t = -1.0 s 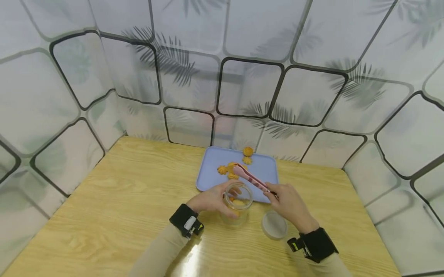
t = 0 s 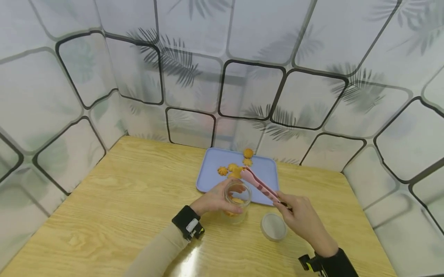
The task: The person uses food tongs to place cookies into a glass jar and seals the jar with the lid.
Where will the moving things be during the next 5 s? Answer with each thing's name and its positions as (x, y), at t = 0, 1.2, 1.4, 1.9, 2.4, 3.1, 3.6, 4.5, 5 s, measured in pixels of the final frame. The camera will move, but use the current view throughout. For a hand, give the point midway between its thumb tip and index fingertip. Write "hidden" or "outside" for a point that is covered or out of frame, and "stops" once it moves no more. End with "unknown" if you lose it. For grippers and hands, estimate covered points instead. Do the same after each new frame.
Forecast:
pink food tongs: (262, 186) (262, 203) (261, 202) (261, 204) (261, 204) (262, 182) (258, 182) stops
golden swirl cookie: (238, 172) (234, 187) (234, 187) (234, 189) (233, 199) hidden hidden hidden hidden
right hand: (274, 197) (273, 214) (273, 214) (274, 215) (274, 215) (273, 194) (266, 189) stops

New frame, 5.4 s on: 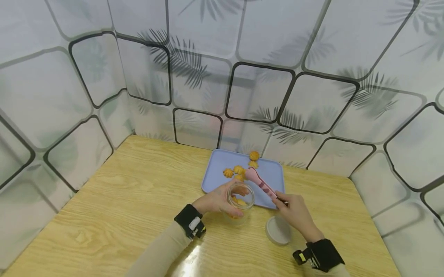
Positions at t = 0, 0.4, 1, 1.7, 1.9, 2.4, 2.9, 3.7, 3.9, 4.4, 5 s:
pink food tongs: (264, 187) (266, 190) (271, 192) (272, 198) (271, 200) (271, 203) (270, 203) (267, 186) (262, 186) (257, 186) (254, 187)
golden swirl cookie: (243, 175) (244, 175) (249, 177) (247, 181) (246, 184) (245, 188) (243, 193) (244, 199) stops
right hand: (273, 194) (275, 199) (280, 202) (282, 211) (283, 214) (282, 216) (280, 215) (275, 198) (270, 199) (264, 196) (261, 200)

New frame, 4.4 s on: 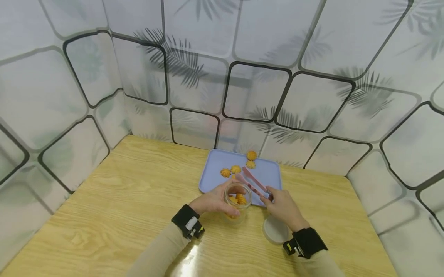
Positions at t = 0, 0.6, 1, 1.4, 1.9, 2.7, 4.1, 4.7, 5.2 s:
pink food tongs: (255, 185) (252, 187) (251, 187) (252, 187) (254, 187) (259, 187) (264, 195) (265, 203) (265, 207)
golden swirl cookie: (236, 178) (236, 177) (235, 177) (235, 177) (236, 175) (240, 173) (241, 178) (240, 186) (239, 191)
right hand: (262, 196) (258, 200) (258, 200) (261, 200) (263, 200) (269, 198) (276, 207) (276, 215) (277, 220)

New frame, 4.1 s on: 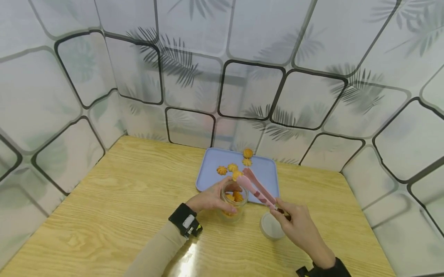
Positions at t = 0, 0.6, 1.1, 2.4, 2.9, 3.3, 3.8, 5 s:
pink food tongs: (260, 192) (261, 200) (261, 204) (257, 183) (242, 185) (238, 183) (234, 177) (238, 180)
golden swirl cookie: (237, 176) (236, 183) (235, 188) hidden hidden hidden hidden hidden
right hand: (271, 204) (272, 211) (273, 216) (264, 197) (249, 197) (248, 191) (243, 189) (249, 191)

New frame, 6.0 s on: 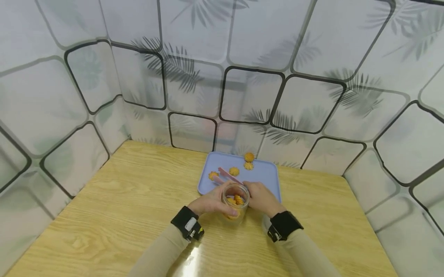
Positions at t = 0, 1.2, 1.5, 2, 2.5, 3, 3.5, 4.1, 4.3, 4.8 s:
pink food tongs: (231, 179) (232, 180) (239, 182) (246, 183) (250, 185) (253, 185) (257, 183) (260, 185) (262, 187) (267, 192)
golden swirl cookie: (213, 176) (214, 177) (221, 178) (227, 179) (232, 179) (235, 177) (237, 175) (239, 175) (240, 176) (243, 179)
right hand: (241, 193) (244, 186) (249, 187) (256, 190) (262, 191) (264, 192) (268, 192) (272, 195) (274, 196) (280, 203)

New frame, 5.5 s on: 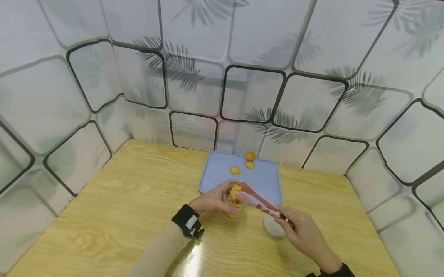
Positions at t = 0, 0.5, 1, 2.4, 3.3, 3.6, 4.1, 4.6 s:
pink food tongs: (261, 202) (261, 202) (261, 202) (250, 177) (248, 176) (249, 180) (254, 183) (261, 184)
golden swirl cookie: (236, 191) (235, 193) (235, 196) stops
golden swirl cookie: (235, 170) (235, 170) (235, 170) (235, 170) (234, 169) (235, 172) (238, 176) (244, 175)
right hand: (274, 213) (274, 214) (275, 212) (260, 185) (257, 186) (259, 191) (266, 195) (272, 198)

